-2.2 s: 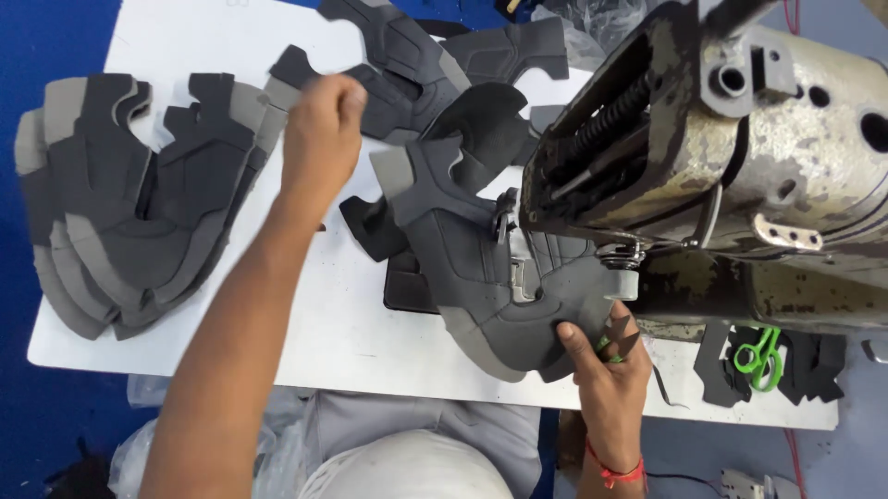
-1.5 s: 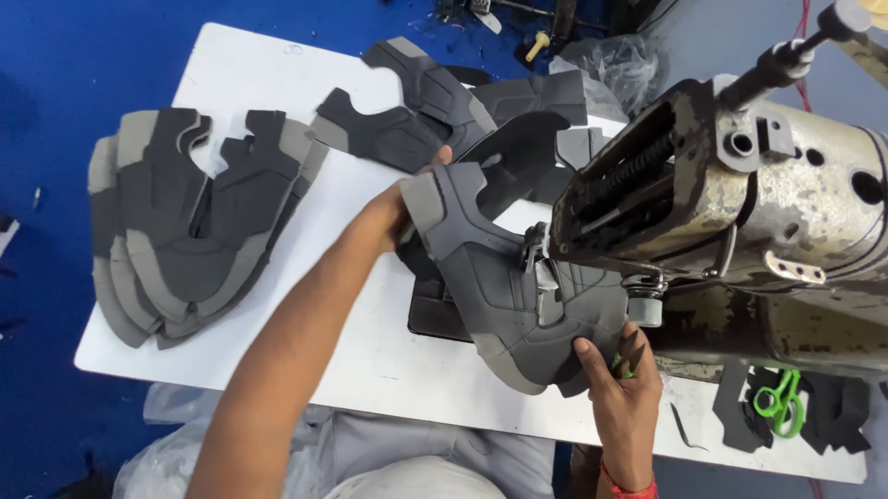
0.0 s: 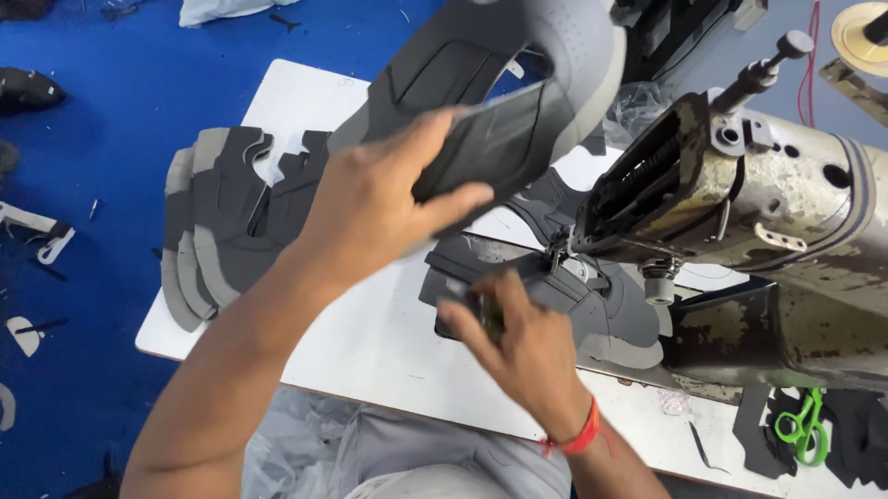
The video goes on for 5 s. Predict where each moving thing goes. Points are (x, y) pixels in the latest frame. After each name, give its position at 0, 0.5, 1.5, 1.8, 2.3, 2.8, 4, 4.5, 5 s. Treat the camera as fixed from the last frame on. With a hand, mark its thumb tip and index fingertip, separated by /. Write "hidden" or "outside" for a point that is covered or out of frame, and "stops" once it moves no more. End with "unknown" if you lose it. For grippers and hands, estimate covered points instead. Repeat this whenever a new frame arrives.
green thread snips: (486, 313) (548, 391) (617, 307) (619, 288) (619, 291) hidden (609, 286) stops
black and grey shoe upper: (569, 298) (570, 298) (553, 271) (552, 256) (547, 252) (550, 251) (574, 250) (553, 249) (545, 252)
black and grey shoe upper: (486, 97) (457, 159) stops
left hand: (485, 192)/(464, 112) (531, 280)/(530, 249) (546, 285)/(536, 225) (552, 263)/(536, 206) (554, 288)/(537, 209) (554, 267)/(541, 216) (554, 229)/(575, 208) (547, 258)/(539, 254) (534, 263)/(534, 274)
right hand: (446, 310)/(481, 290) (515, 384)/(533, 332) (578, 298)/(594, 271) (586, 274)/(594, 261) (587, 274)/(585, 262) (595, 268)/(587, 260) (573, 273)/(586, 275) (578, 273)/(582, 266) (576, 277)/(582, 259)

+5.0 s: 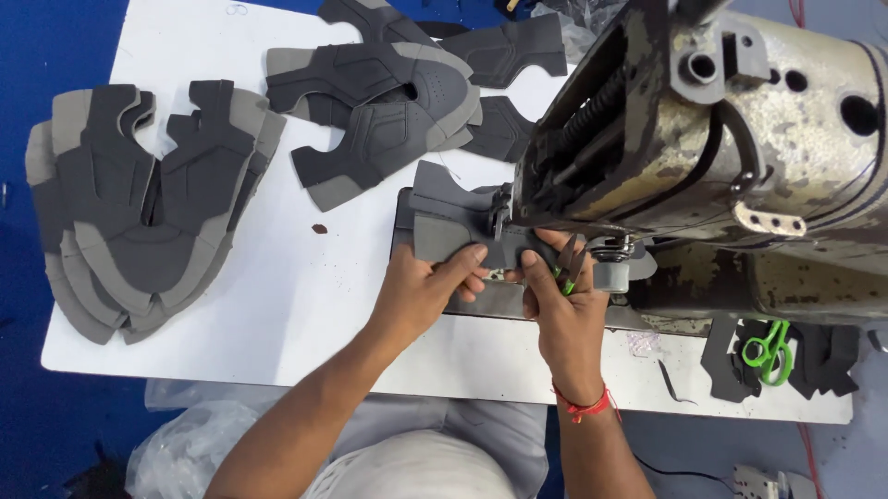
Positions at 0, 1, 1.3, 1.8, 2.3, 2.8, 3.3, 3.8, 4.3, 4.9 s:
green thread snips: (569, 268) (564, 277) (562, 314) (552, 369) (541, 355) (608, 281) (595, 329) (581, 382) (520, 390) (506, 388)
black and grey shoe upper: (493, 233) (492, 209) (474, 204) (475, 223) stops
black and grey shoe upper: (153, 222) (153, 222) (153, 222) (153, 222) (153, 222) (153, 222) (153, 222) (153, 222) (153, 222) (182, 215)
black Y-shaped fabric piece: hidden hidden hidden hidden hidden hidden (561, 334) (473, 395) (475, 368) (463, 366)
left hand: (479, 248)/(483, 256) (483, 231)/(482, 246) (479, 252)/(471, 256) (477, 391)/(472, 392) (488, 397)/(477, 394) (486, 398)/(474, 396) (488, 344)/(506, 350) (461, 380)/(472, 364) (156, 232)/(134, 220) (169, 229)/(111, 238)
right hand: (532, 258)/(539, 233) (531, 261)/(535, 253) (538, 304)/(528, 296) (541, 357)/(531, 347) (533, 348)/(527, 329) (601, 282)/(609, 265) (573, 349)/(570, 335) (556, 367)/(557, 346) (493, 389)/(492, 395) (479, 390)/(482, 389)

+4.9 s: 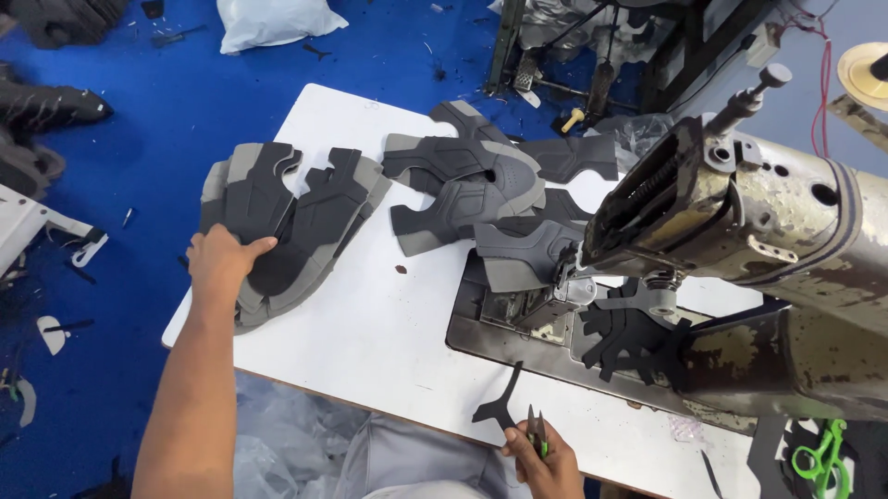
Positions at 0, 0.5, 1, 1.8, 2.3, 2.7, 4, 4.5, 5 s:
green thread snips: (537, 434) (533, 439) (505, 432) (664, 458) (605, 418) (580, 401) (578, 387) (574, 387) (696, 421)
black and grey shoe upper: (284, 238) (283, 235) (307, 250) (548, 412) (537, 400) (533, 394) (522, 381) (523, 379) (537, 387)
black Y-shaped fabric piece: (498, 406) (485, 409) (464, 401) (508, 376) (543, 355) (532, 346) (506, 327) (503, 325) (491, 325)
left hand: (278, 245)/(230, 246) (278, 234)/(223, 213) (263, 237)/(254, 227) (511, 366)/(514, 343) (532, 381)/(516, 351) (527, 379)/(514, 344) (494, 336)/(493, 335) (505, 346)/(501, 332) (493, 346)/(489, 333)
right hand: (511, 430)/(514, 434) (508, 440)/(509, 440) (484, 434)/(477, 427) (640, 443)/(631, 464) (573, 400)/(575, 383) (546, 384)/(550, 368) (539, 378)/(541, 364) (531, 379)/(539, 367) (677, 395)/(657, 379)

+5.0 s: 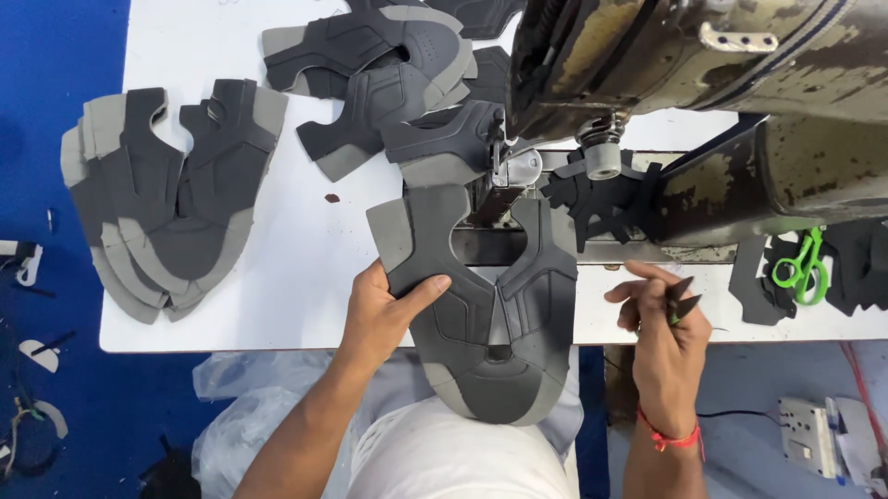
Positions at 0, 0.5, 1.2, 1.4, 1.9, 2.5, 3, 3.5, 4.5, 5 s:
green thread snips: (677, 304) (575, 299) (536, 298) (562, 310) (585, 357) (583, 359) (571, 339) (548, 320) (567, 322) (581, 304)
black and grey shoe upper: (493, 316) (495, 314) (484, 321) (498, 309) (515, 330) (514, 330) (510, 325) (502, 319) (512, 316) (509, 293)
black Y-shaped fabric piece: (436, 256) (444, 253) (447, 270) (467, 271) (489, 303) (491, 306) (486, 291) (470, 283) (487, 281) (498, 248)
left hand: (442, 279)/(437, 265) (452, 280)/(446, 265) (452, 299)/(448, 277) (474, 311)/(471, 289) (490, 303)/(482, 275) (485, 295)/(474, 288) (474, 262)/(464, 257) (459, 250)/(448, 250) (481, 248)/(472, 245) (497, 206)/(492, 192)
right hand: (654, 281)/(631, 267) (543, 293)/(530, 282) (490, 307)/(485, 290) (516, 314)/(514, 292) (538, 347)/(539, 327) (537, 352)/(536, 331) (529, 339)/(531, 319) (512, 321)/(515, 301) (527, 323)/(529, 305) (536, 300)/(538, 285)

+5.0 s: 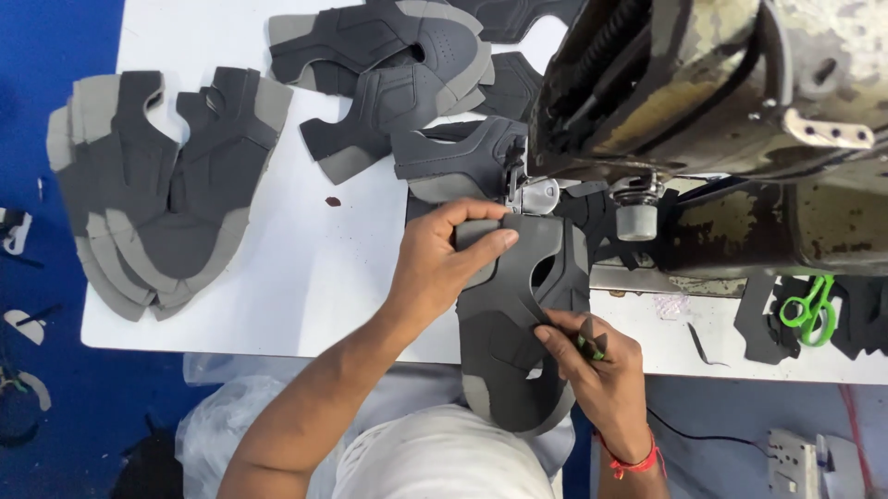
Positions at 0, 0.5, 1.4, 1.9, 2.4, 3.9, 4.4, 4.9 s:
green thread snips: (590, 342) (594, 326) (600, 292) (602, 254) (581, 237) (570, 219) (665, 315) (659, 309)
black and grey shoe upper: (516, 327) (521, 304) (521, 297) (516, 270) (485, 234) (460, 212) (521, 235) (514, 243)
black Y-shaped fabric piece: (508, 277) (512, 263) (516, 243) (516, 215) (518, 193) hidden hidden hidden
left hand: (511, 238)/(507, 220) (512, 213)/(501, 200) (498, 241)/(464, 170) (491, 209)/(486, 175) (496, 158)/(515, 104) (499, 173)/(494, 116) (485, 191)/(455, 161) (478, 118)/(446, 74)
right hand: (543, 334)/(546, 317) (546, 320)/(547, 301) (549, 294)/(549, 280) (550, 260)/(547, 250) (531, 235)/(529, 236) (528, 207)/(544, 213) (600, 288)/(632, 254) (591, 294)/(602, 300)

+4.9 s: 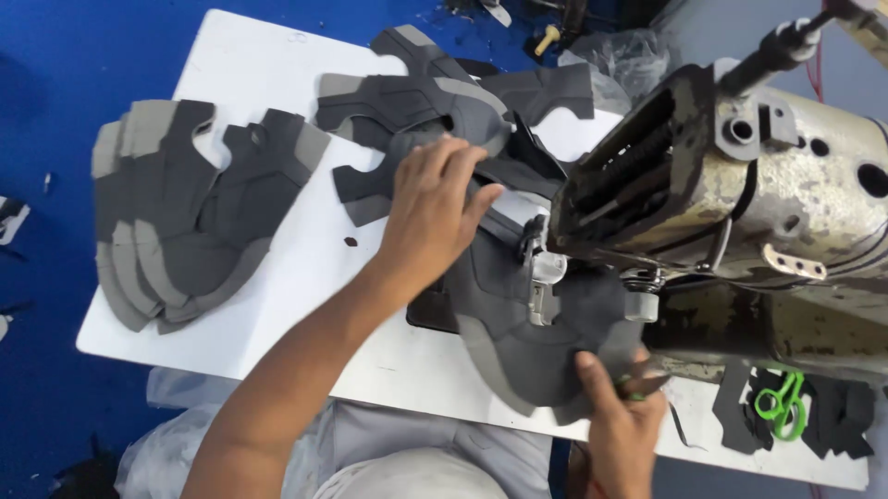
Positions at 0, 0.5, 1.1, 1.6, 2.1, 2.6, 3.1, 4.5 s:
green thread snips: (640, 380) (758, 444) (610, 381) (459, 316) (438, 317) (434, 409) (608, 347) (608, 291)
black and grey shoe upper: (520, 164) (520, 164) (459, 210) (403, 147) (423, 137) (400, 114) (404, 135) (404, 135)
black and grey shoe upper: (527, 305) (541, 321) (550, 360) (550, 360) (550, 360) (550, 360) (533, 299) (535, 250)
left hand: (501, 192)/(479, 153) (456, 239)/(450, 249) (459, 213)/(419, 181) (441, 203)/(380, 184) (463, 215)/(412, 198) (464, 181)/(449, 121) (517, 330)/(514, 274) (535, 274)/(516, 216)
right hand: (580, 357)/(589, 365) (717, 392)/(722, 381) (709, 474)/(667, 433) (423, 316)/(466, 295) (405, 312)/(447, 297) (392, 429)/(426, 371) (578, 327)/(593, 288) (576, 270)/(572, 262)

